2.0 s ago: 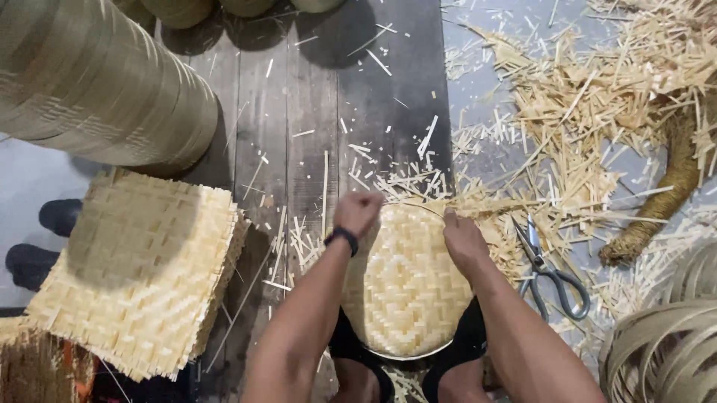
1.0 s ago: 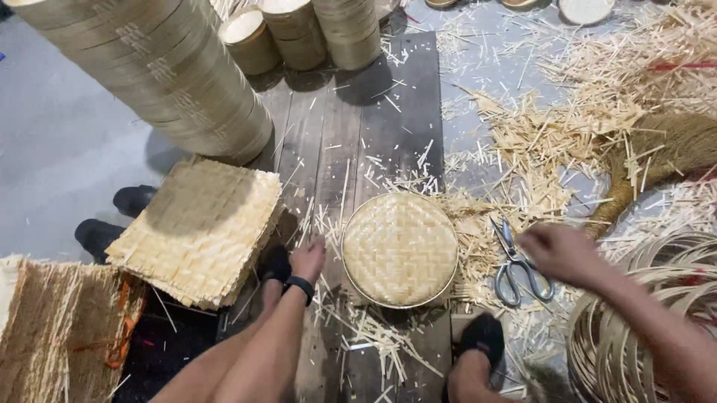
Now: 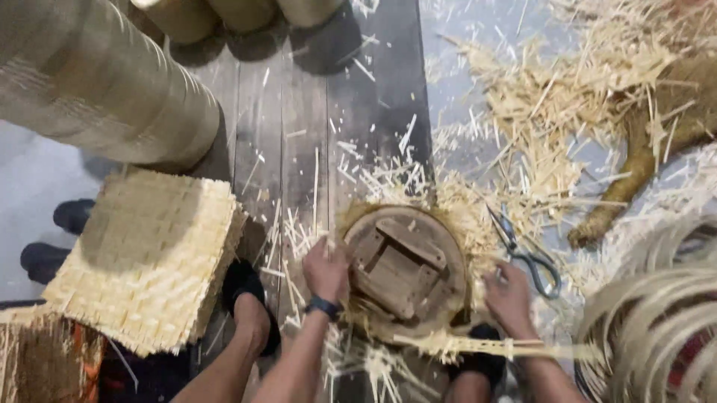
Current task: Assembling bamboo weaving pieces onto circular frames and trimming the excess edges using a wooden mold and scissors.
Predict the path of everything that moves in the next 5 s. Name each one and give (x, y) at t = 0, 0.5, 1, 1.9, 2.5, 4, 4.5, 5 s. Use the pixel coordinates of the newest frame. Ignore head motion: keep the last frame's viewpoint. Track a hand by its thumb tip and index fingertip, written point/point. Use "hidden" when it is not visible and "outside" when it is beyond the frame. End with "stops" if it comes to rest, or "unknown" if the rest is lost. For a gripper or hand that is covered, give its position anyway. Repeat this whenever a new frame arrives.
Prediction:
round woven bamboo tray: (403, 275) (398, 284) (398, 290) (393, 291) (399, 295) (388, 294) (391, 292) (394, 297)
round wooden mold: (403, 272) (398, 280) (399, 286) (394, 289) (400, 294) (389, 295) (391, 291) (395, 296)
large metal scissors: (519, 255) (519, 280) (476, 302) (475, 279) (476, 281) (471, 270) (477, 268) (483, 276)
left hand: (341, 248)/(336, 252) (462, 373)/(467, 335) (449, 382)/(461, 367) (425, 252)/(364, 243) (441, 283)/(397, 242) (418, 334)/(429, 278) (440, 311)/(400, 271) (431, 331)/(410, 282)
right hand: (489, 279)/(498, 268) (520, 312)/(529, 299) (474, 323)/(498, 313) (490, 296)/(499, 287) (482, 296)/(505, 284) (476, 278)/(487, 270) (481, 284)/(499, 279) (494, 284)/(503, 271)

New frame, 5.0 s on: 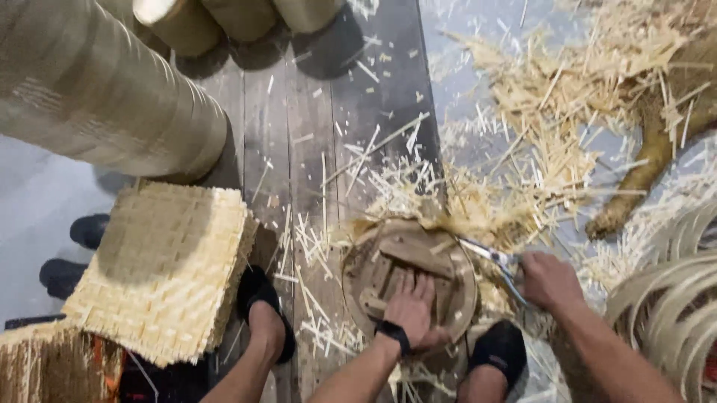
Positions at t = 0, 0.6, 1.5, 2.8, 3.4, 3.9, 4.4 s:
round woven bamboo tray: (409, 285) (413, 287) (404, 290) (395, 289) (396, 295) (395, 298) (390, 296)
round wooden mold: (409, 284) (413, 287) (404, 290) (395, 287) (396, 293) (395, 298) (390, 296)
large metal scissors: (501, 262) (477, 250) (481, 262) (489, 258) (469, 255) (528, 245) (556, 203)
left hand: (447, 319)/(424, 270) (424, 327)/(429, 288) (443, 309)/(409, 259) (408, 338)/(421, 282) (393, 341)/(428, 304) (399, 344)/(428, 306) (401, 340)/(423, 305)
right hand: (511, 271)/(521, 257) (485, 257)/(505, 244) (484, 273)/(505, 251) (498, 265)/(505, 252) (473, 266)/(491, 253) (525, 258)/(539, 257) (550, 212)/(568, 225)

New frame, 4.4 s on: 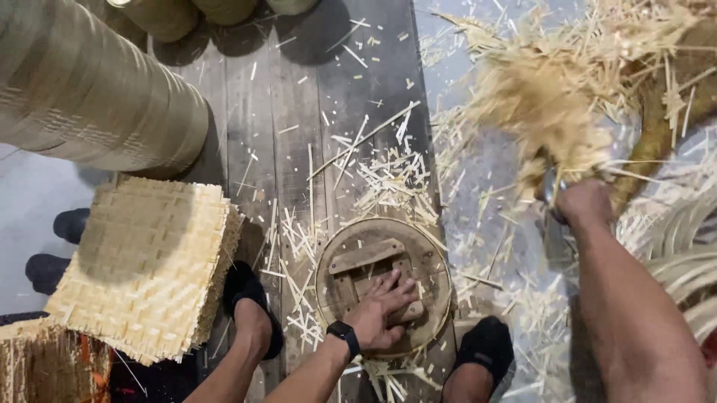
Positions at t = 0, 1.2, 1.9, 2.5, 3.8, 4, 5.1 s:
round woven bamboo tray: (383, 288) (390, 289) (398, 291) (402, 253) (342, 234) (376, 251) outside
round wooden mold: (383, 288) (387, 290) (397, 290) (401, 253) (435, 263) (413, 316) (406, 245)
large metal scissors: (551, 188) (497, 251) stops
left hand: (395, 331)/(417, 296) (351, 236)/(338, 236) (340, 301)/(338, 307) (377, 310)/(377, 311) (261, 191)/(270, 215) (307, 200)/(312, 207) (80, 91)/(89, 77)
right hand: (545, 197)/(562, 210) (448, 306)/(453, 300) (458, 313)/(463, 301) (462, 284)/(462, 287) (491, 271)/(462, 264) (472, 293)/(455, 296) unknown

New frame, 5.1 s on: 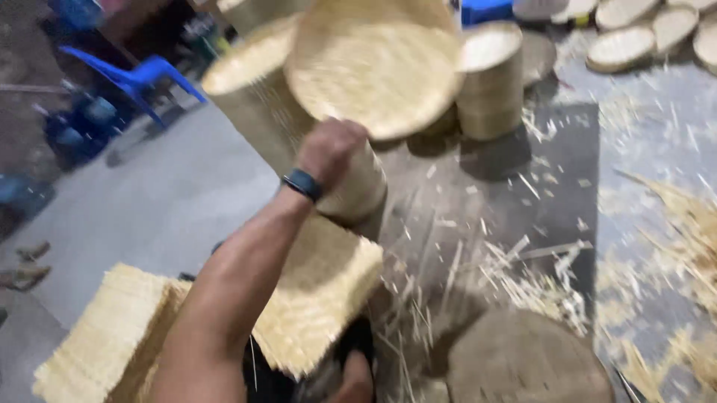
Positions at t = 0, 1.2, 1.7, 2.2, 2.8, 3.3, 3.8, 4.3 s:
round woven bamboo tray: (375, 62) (255, 41) (255, 41) (255, 41) hidden hidden hidden hidden
square woven bamboo mat: (308, 291) (308, 291) (302, 268) (415, 276) (518, 359) (524, 353) (544, 355) (505, 338)
left hand: (348, 143)/(357, 137) (307, 133)/(295, 92) (332, 299)/(323, 302) (404, 335)/(406, 332) (438, 332)/(423, 326) (442, 330)/(433, 326) (477, 355)/(476, 355) outside/(499, 345)

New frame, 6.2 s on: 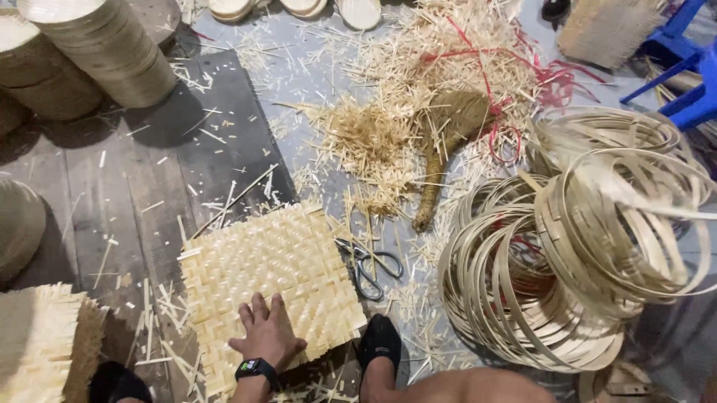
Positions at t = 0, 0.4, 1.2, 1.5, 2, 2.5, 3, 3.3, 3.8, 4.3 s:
square woven bamboo mat: (272, 293) (293, 295) stops
thin bamboo hoop: hidden (366, 211) (361, 293) (356, 297) (293, 262) (274, 258) (296, 292) (299, 290) (306, 293) (308, 296)
left hand: (306, 344)/(278, 296) (253, 242)/(277, 232) (226, 283)/(249, 277) (264, 250)/(282, 254) (174, 276)/(184, 292) (164, 305)/(182, 299) (233, 330)/(224, 322) (239, 335)/(229, 327) (245, 334)/(237, 328) (242, 330)/(237, 328)

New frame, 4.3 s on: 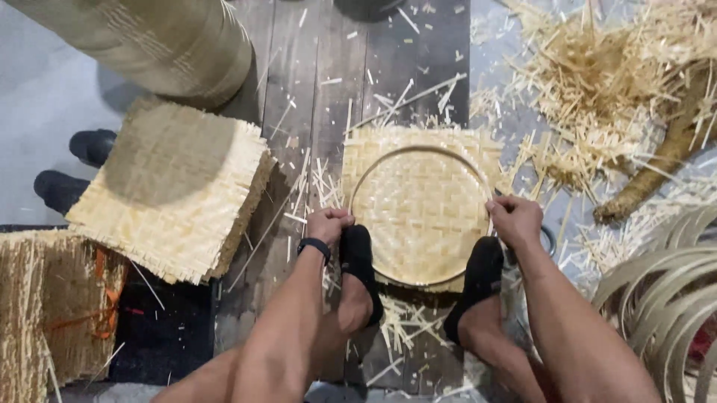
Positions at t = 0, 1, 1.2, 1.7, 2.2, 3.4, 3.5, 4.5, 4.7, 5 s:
round wooden mold: hidden hidden hidden hidden hidden (434, 212) (431, 224) (423, 234) (424, 229) (425, 235)
large metal scissors: (540, 237) (540, 237) (540, 237) (540, 237) (540, 237) (540, 237) (540, 237) (505, 260) (498, 240) (496, 223)
square woven bamboo mat: (420, 208) (421, 207) (421, 209) (422, 224) (412, 220) (433, 214) (429, 227) (424, 236) (425, 232) (426, 238)
thin bamboo hoop: (421, 215) (423, 214) (422, 212) (421, 226) (412, 223) (433, 214) (429, 227) (423, 236) stops
left hand: (351, 218)/(347, 215) (418, 142)/(415, 146) (418, 136)/(408, 149) (412, 149)/(402, 161) (363, 164)/(364, 175) (331, 170)/(361, 179) (348, 187)/(357, 189) (415, 181)/(395, 156) (445, 196)/(391, 192) (455, 205)/(393, 194)
right hand: (489, 201)/(494, 200) (426, 152)/(429, 141) (431, 140)/(430, 147) (466, 159)/(468, 180) (470, 163)/(469, 180) (530, 191)/(496, 197) (512, 208)/(488, 214) (501, 267)/(518, 253) (503, 257)/(517, 241) (499, 239)/(521, 227)

